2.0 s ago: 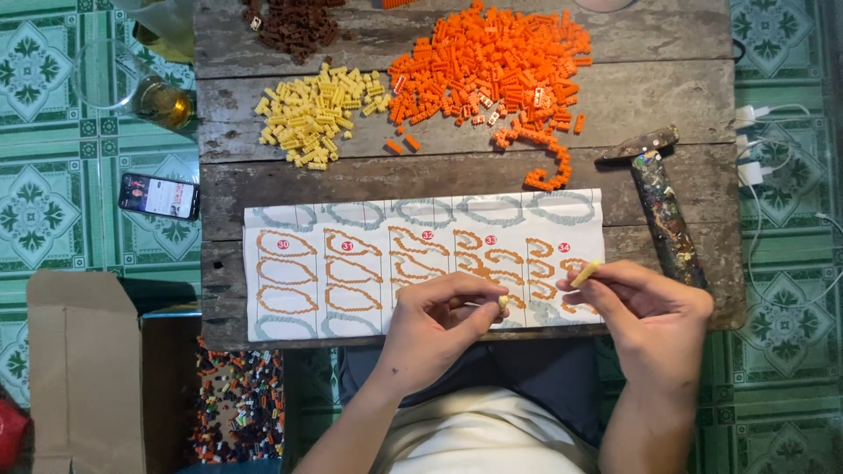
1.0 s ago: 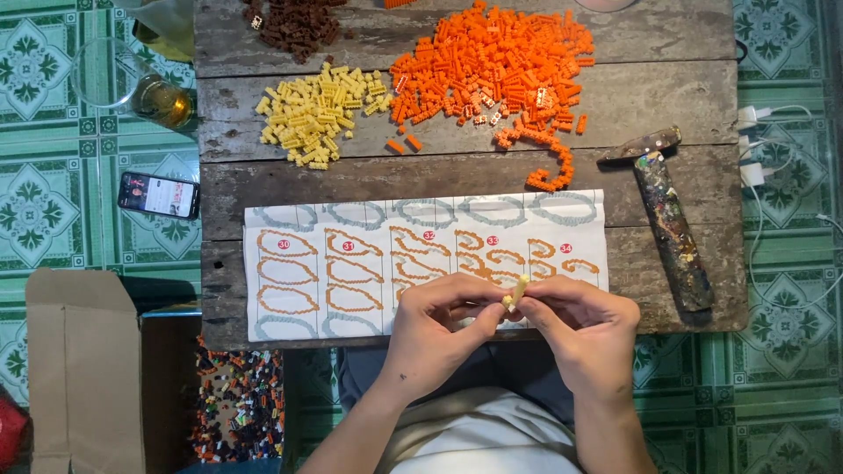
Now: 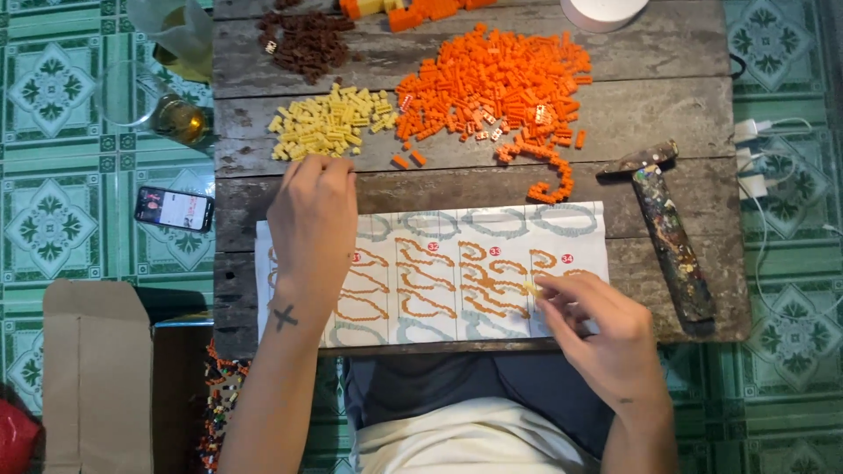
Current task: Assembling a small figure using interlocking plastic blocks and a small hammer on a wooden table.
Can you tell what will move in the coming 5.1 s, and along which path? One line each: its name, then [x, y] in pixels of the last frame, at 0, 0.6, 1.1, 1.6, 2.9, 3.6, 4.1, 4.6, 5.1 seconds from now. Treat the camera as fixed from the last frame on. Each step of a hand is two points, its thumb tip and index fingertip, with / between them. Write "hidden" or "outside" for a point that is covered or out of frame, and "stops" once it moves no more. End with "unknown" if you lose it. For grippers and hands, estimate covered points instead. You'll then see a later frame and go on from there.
hook-shaped orange block piece: [549, 159] [549, 159] [549, 159] [549, 159] [549, 159] [549, 159] [546, 164] [536, 235] [519, 245]
yellow block strip: [532, 290] [583, 287] [564, 290] [533, 294] [523, 307] [559, 312] [563, 287] [533, 286] [523, 289]
left hand: [348, 180]/[347, 170] [350, 178]/[350, 162] [505, 318]/[510, 300] [511, 310]/[511, 300] [513, 319]/[515, 309] [476, 226]/[498, 199] [478, 165]/[503, 158] [489, 243]/[482, 236] [466, 262]/[473, 247]
right hand: [543, 305]/[537, 286] [589, 296]/[587, 281] [553, 306]/[553, 290] [528, 311]/[531, 292] [522, 323]/[525, 304] [568, 330]/[565, 309] [568, 303]/[557, 275] [539, 307]/[528, 290] [531, 297]/[528, 290]

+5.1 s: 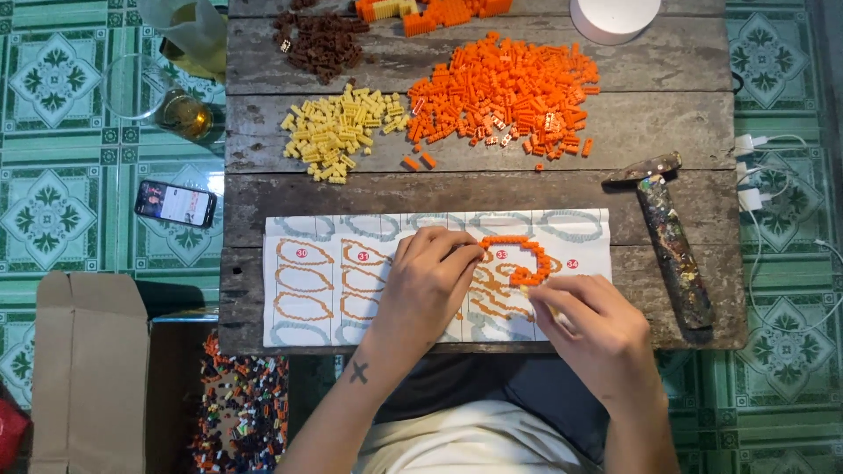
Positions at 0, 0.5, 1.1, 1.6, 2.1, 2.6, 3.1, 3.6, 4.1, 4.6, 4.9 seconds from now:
hook-shaped orange block piece: [526, 249] [495, 243] [493, 241] [493, 241] [493, 241] [520, 249] [521, 249] [521, 250] [531, 259] [546, 253] [547, 253]
yellow block strip: [529, 292] [491, 255] [490, 254] [490, 255] [490, 254] [506, 258] [512, 260] [505, 260] [522, 268] [527, 256] [528, 256]
left hand: [473, 264]/[480, 249] [474, 262]/[483, 255] [474, 260]/[482, 254] [474, 261]/[482, 254] [474, 260]/[482, 254] [474, 262]/[480, 249] [492, 270]/[503, 254] [480, 269]/[477, 233] [513, 263]/[522, 231] [518, 288]/[520, 264] [515, 286]/[515, 259]
right hand: [537, 300]/[535, 293] [504, 261]/[498, 255] [505, 264]/[504, 260] [505, 261]/[506, 263] [506, 258]/[506, 262] [562, 256]/[542, 251] [538, 277]/[529, 258] [531, 275]/[529, 262] [536, 285]/[535, 254] [530, 281]/[535, 261] [523, 279]/[528, 262]

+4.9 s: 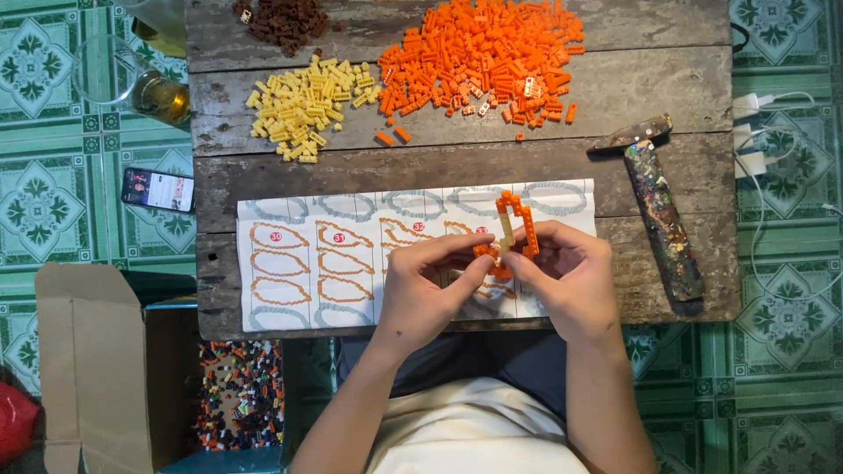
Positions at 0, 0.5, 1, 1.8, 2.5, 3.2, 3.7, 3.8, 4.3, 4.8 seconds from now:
paint-speckled small hammer: [656, 201] [656, 201] [656, 201] [656, 201] [656, 201] [656, 201] [656, 201] [656, 201] [669, 207] [510, 278]
hook-shaped orange block piece: [522, 228] [521, 228] [501, 230] [490, 238] [545, 253] [449, 219] stops
yellow block strip: [506, 232] [505, 232] [494, 238] [478, 246] [532, 266] [432, 230] stops
large orange and yellow two-lobed block assembly: outside outside outside outside [475, 151] [494, 233] [500, 240] stops
left hand: [491, 263]/[491, 235] [488, 257]/[490, 235] [498, 274]/[500, 249] [388, 8]/outside [429, 178]/[423, 127] [423, 246]/[415, 200] [416, 239]/[416, 204] stops
right hand: [502, 256]/[508, 238] [499, 256]/[507, 238] [521, 239]/[532, 215] [512, 277]/[503, 242] [577, 306]/[579, 279] [467, 265]/[470, 241] [491, 273]/[494, 254] [587, 239]/[594, 222] [685, 240]/[703, 181] [544, 327]/[526, 289]

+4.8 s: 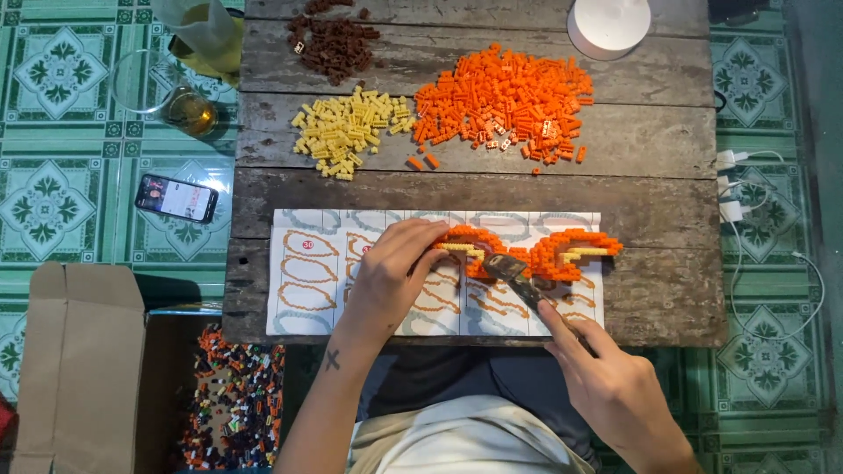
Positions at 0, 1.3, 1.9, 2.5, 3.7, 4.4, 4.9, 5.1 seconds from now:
paint-speckled small hammer: [531, 295] [513, 274] [494, 270] [479, 268] [467, 255] [498, 248] [515, 249] [521, 254]
hook-shaped orange block piece: [477, 238] [462, 234] [482, 237] [481, 236] [479, 234] [460, 236] [468, 234] [470, 233]
left hand: [445, 257]/[447, 224] [443, 255]/[439, 218] [431, 251]/[438, 219] [433, 246]/[433, 219] [440, 246]/[426, 213] [429, 246]/[434, 221] [437, 252]/[434, 223] [439, 254]/[434, 223]
right hand: [558, 344]/[546, 306] [546, 324]/[527, 283] [525, 318]/[508, 281] [511, 311]/[489, 274] [515, 297]/[479, 264] [527, 300]/[511, 258] [543, 301]/[531, 262] [551, 305]/[540, 270]

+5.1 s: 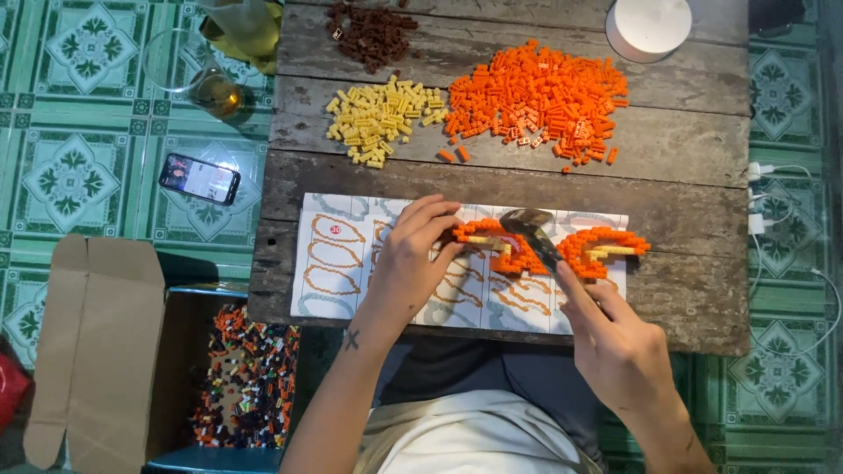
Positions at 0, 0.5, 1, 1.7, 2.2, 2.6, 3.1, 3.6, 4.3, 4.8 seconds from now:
paint-speckled small hammer: [547, 252] [543, 249] [538, 246] [560, 265] [561, 261] [552, 267] [567, 291] [575, 285] [557, 296] [554, 295]
right hand: [572, 304]/[566, 269] [565, 306]/[560, 265] [560, 304]/[553, 262] [578, 323]/[575, 285] [579, 318]/[576, 281] [570, 322]/[561, 285] [581, 352]/[579, 316] [586, 346]/[588, 307] [580, 352]/[568, 317] [580, 353]/[565, 313]

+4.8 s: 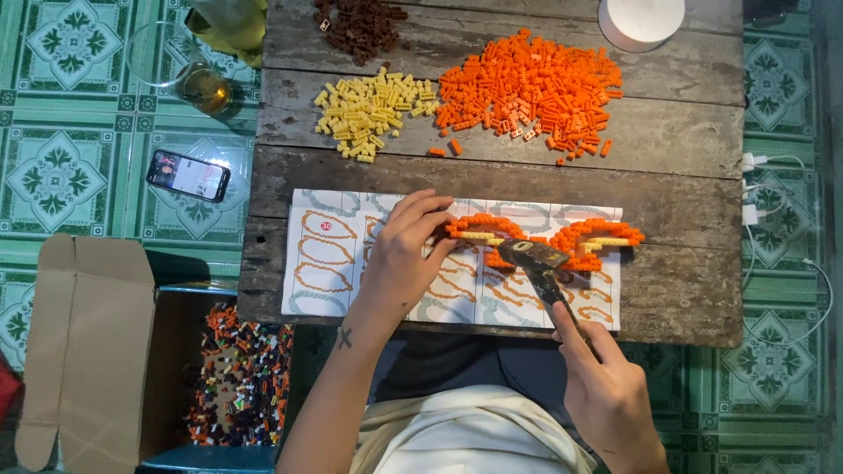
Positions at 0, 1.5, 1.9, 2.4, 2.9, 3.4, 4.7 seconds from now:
paint-speckled small hammer: [549, 290] [554, 281] [722, 275] [692, 266] [687, 248] [674, 242] [688, 248]
hook-shaped orange block piece: [490, 224] [488, 223] [493, 220] [495, 222] [501, 231] [514, 246] hidden
yellow block strip: [481, 237] [477, 236] [482, 226] [485, 226] [492, 245] [506, 242] hidden
large orange and yellow two-lobed block assembly: [537, 250] [539, 251] [545, 243] [548, 241] [543, 255] [557, 260] [563, 280]
left hand: [454, 243]/[452, 210] [455, 242]/[452, 211] [456, 232]/[447, 214] [459, 236]/[449, 219] [471, 249]/[466, 226] [469, 271]/[478, 257] [482, 282]/[476, 250]
right hand: [576, 347]/[560, 308] [584, 334]/[571, 303] [719, 316]/[745, 280] [699, 308]/[713, 270] [682, 285]/[699, 255] [662, 282]/[682, 244] [629, 315]/[643, 293]

